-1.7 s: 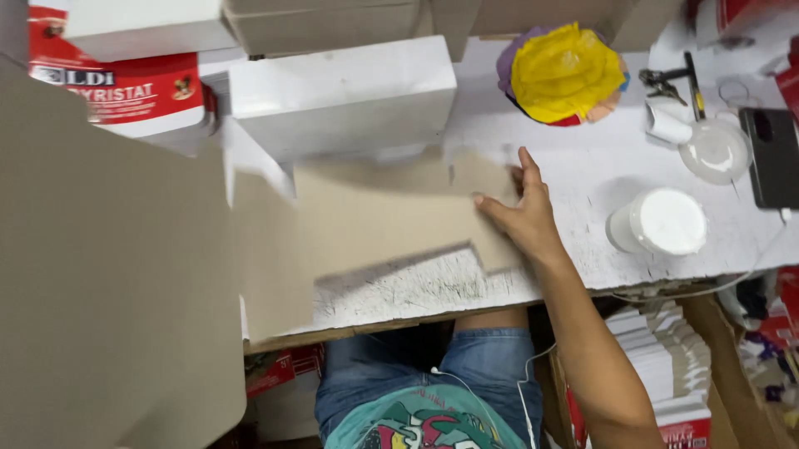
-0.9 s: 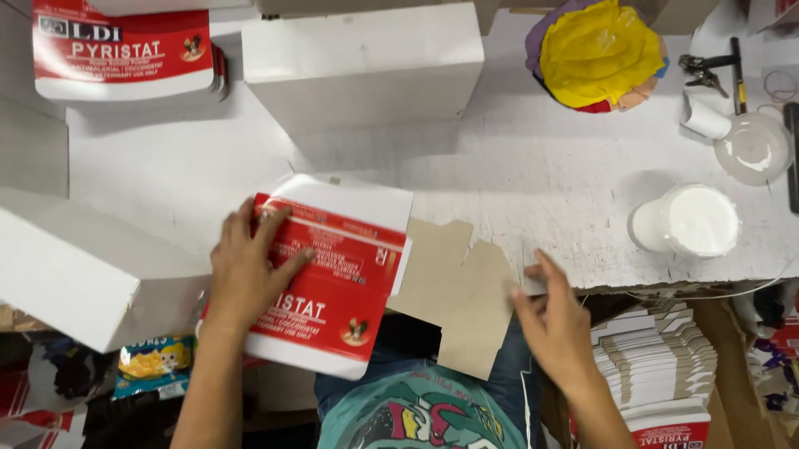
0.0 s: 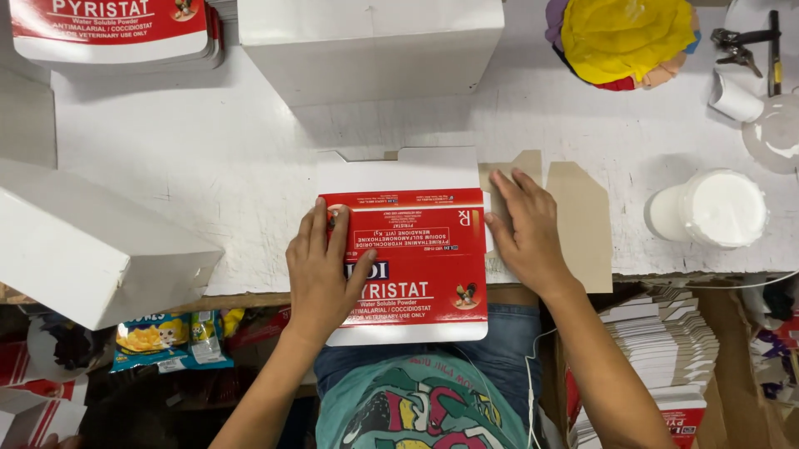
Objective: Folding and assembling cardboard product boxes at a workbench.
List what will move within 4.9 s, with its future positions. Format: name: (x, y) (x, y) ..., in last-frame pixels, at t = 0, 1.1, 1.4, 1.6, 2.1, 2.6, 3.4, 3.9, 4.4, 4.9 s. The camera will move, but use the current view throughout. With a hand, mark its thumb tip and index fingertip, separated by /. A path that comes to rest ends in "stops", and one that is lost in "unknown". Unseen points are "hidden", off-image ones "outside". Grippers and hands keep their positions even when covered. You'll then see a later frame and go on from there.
red and white Pyristat carton blank: (412, 249) (413, 257) (413, 264) (417, 268) (411, 261) (406, 254) stops
white rectangular block: (94, 243) (94, 243) (94, 243) (94, 243) (94, 243) (47, 244) outside outside outside outside
left hand: (371, 254)/(341, 209) (334, 246)/(328, 211) (329, 237)/(333, 215) (327, 248)/(334, 216) (223, 258)/(86, 357) (153, 285)/(68, 351) outside outside unknown
right hand: (487, 217)/(497, 173) (475, 216)/(480, 168) (398, 197)/(386, 155) (361, 194)/(345, 161) (359, 199)/(344, 170) (356, 195)/(342, 165) (357, 194)/(341, 158) (356, 194)/(340, 157) (358, 196)/(344, 162) (356, 192)/(340, 156)

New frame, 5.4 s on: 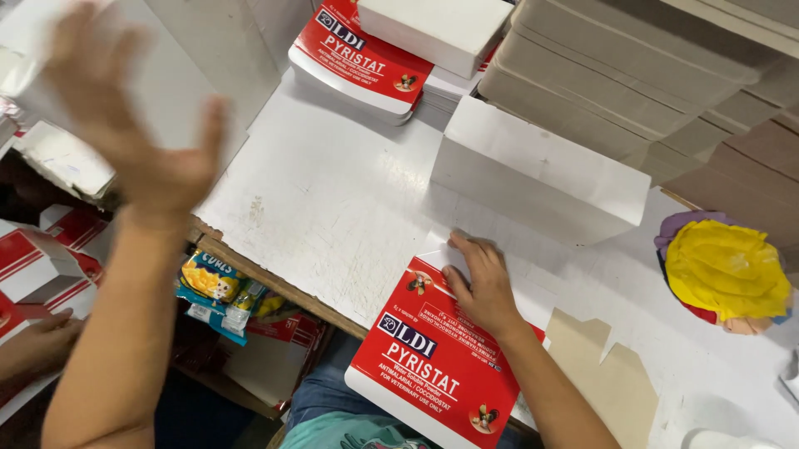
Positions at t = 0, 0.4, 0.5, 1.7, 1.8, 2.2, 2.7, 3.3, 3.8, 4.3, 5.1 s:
white rectangular block: (539, 171) (539, 171) (550, 173) (440, 120) (361, 121) (189, 128) (146, 124) (149, 108) (146, 103) (146, 104) (166, 106)
left hand: (213, 112)/(144, 48) (523, 199)/(542, 149) (557, 212)/(589, 156) (434, 169)/(385, 114) (375, 163)/(313, 122) (219, 169)/(131, 144) (181, 161)/(79, 133) (251, 181)/(140, 190) (248, 173)/(146, 184) (248, 173)/(148, 185) (248, 180)/(148, 186)
right hand: (447, 270)/(455, 235) (452, 268)/(459, 237) (451, 269)/(458, 236) (446, 274)/(444, 254) (445, 275)/(445, 256) (443, 276)/(443, 256) (442, 275)/(443, 253) stops

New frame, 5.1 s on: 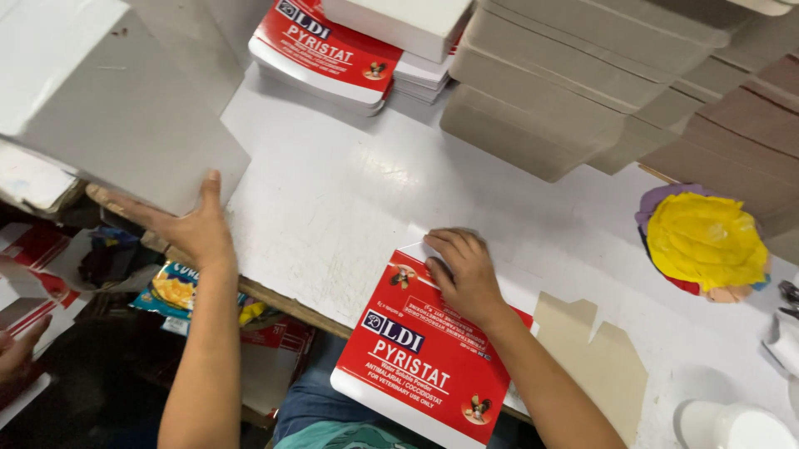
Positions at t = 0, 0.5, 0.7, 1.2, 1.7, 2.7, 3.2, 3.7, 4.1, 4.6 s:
white rectangular block: (112, 110) (145, 121) (160, 125) (169, 131) (171, 132) (244, 187) stops
left hand: (215, 183)/(104, 198) (209, 194)/(106, 198) (205, 195)/(114, 199) (209, 196)/(118, 199) (211, 191)/(119, 197) (401, 448)/(452, 355) (420, 437)/(457, 346) (429, 439)/(465, 347) (419, 448)/(455, 356) (420, 448)/(454, 349)
right hand: (429, 260)/(428, 239) (431, 259)/(431, 237) (432, 257)/(431, 236) (433, 259)/(433, 237) (433, 260)/(433, 238) outside outside unknown

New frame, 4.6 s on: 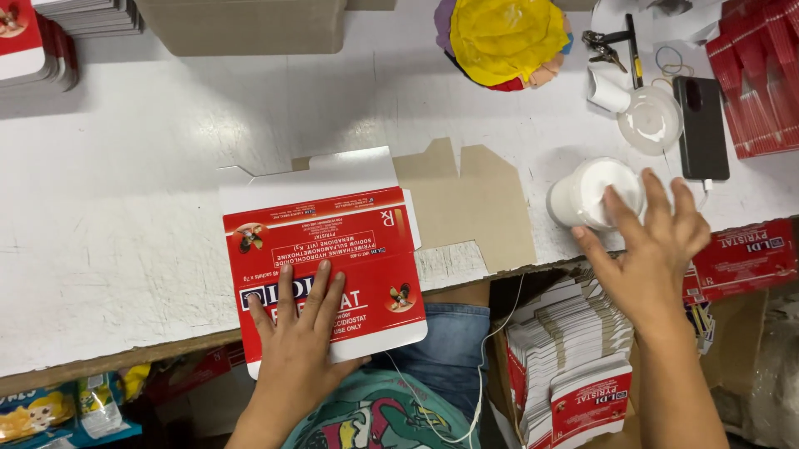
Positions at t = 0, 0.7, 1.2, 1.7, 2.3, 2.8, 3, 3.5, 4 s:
left hand: (367, 365)/(340, 270) (363, 366)/(337, 284) (374, 372)/(340, 292) (377, 371)/(343, 292) (368, 359)/(349, 295) (360, 357)/(341, 296) (347, 334)/(308, 274) (308, 294)/(262, 245) (307, 297)/(263, 245)
right hand: (577, 236)/(603, 200) (614, 232)/(607, 219) (436, 218)/(418, 205) (438, 224)/(420, 212) (524, 222)/(541, 180) (499, 217)/(538, 157) (438, 227)/(448, 172) (428, 239)/(435, 189) (425, 237)/(434, 187)

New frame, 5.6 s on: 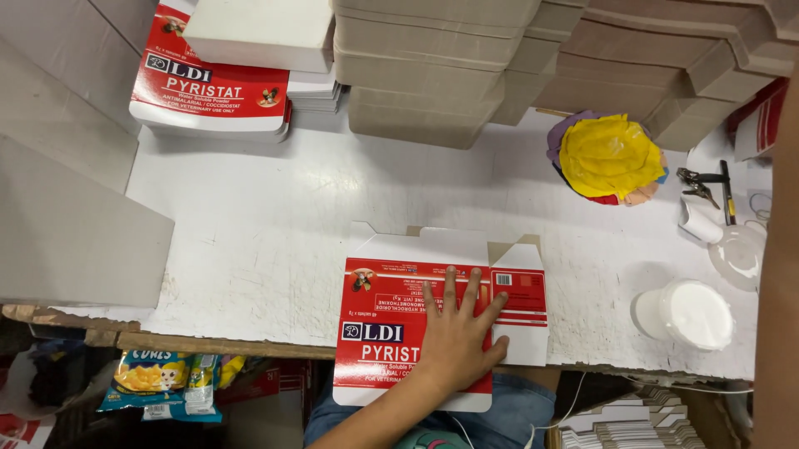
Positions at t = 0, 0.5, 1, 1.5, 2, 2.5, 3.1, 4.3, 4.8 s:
red and white Pyristat carton blank: hidden hidden hidden (330, 283) (403, 291) (414, 331) stops
left hand: (505, 340)/(504, 292) (506, 340)/(504, 292) (496, 318)/(493, 274) (433, 296)/(424, 252) (403, 307)/(390, 271) (389, 350)/(356, 292) (388, 349)/(357, 295) (393, 348)/(367, 291) (395, 351)/(378, 308)

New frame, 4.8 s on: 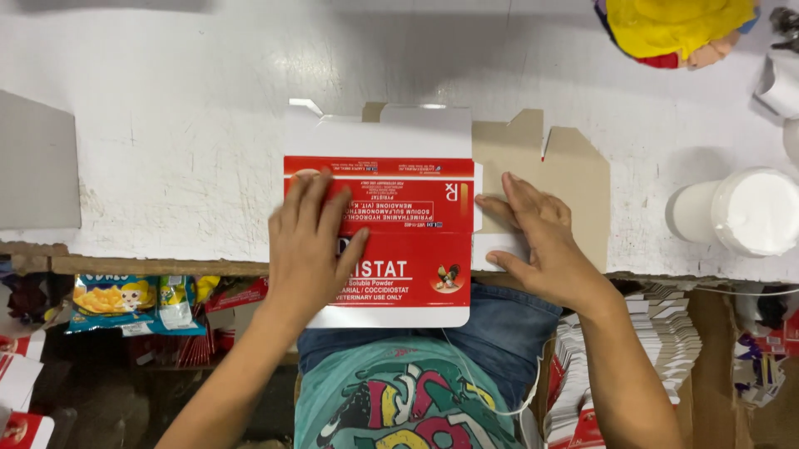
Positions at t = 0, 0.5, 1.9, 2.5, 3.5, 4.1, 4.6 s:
left hand: (367, 243)/(344, 195) (400, 339)/(387, 266) (400, 342)/(386, 269) (397, 346)/(384, 270) (395, 327)/(386, 271) (395, 313)/(387, 272) (396, 334)/(386, 271)
right hand: (491, 258)/(508, 174) (568, 267)/(613, 199) (567, 233)/(556, 210) (494, 192)/(478, 176) (590, 191)/(632, 137) (620, 167)/(650, 126) (498, 219)/(526, 150)

